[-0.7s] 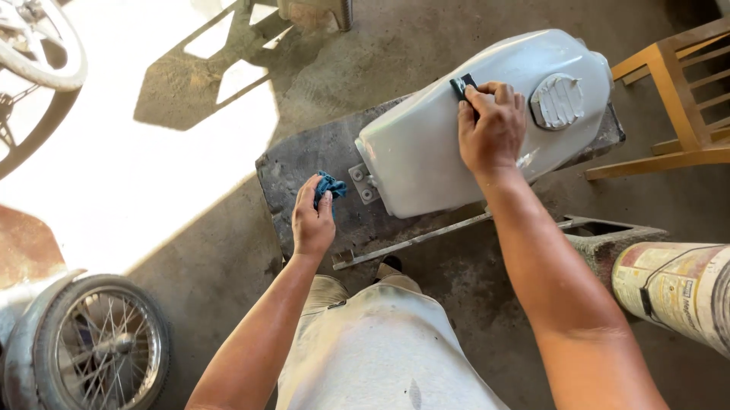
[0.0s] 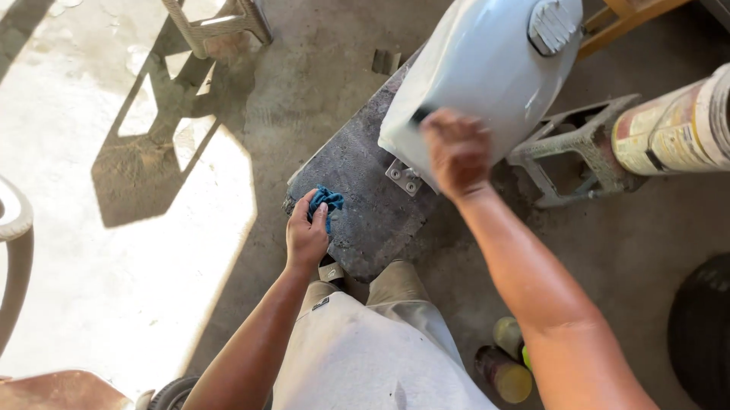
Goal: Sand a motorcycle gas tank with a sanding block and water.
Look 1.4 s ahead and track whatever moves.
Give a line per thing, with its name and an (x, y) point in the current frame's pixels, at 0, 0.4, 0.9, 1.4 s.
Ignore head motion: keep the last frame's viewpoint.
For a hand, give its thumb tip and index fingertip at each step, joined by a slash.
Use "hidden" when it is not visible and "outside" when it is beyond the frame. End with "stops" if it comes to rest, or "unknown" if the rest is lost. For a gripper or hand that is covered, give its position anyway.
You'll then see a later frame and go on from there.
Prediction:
black sanding block: (423, 117) (489, 109) (365, 203) (279, 182)
left hand: (323, 205)/(317, 191) (324, 211)/(321, 197) (334, 212)/(334, 183) (276, 192)/(289, 172)
right hand: (428, 127)/(420, 122) (478, 120)/(495, 103) (361, 188)/(375, 182) (294, 179)/(296, 173)

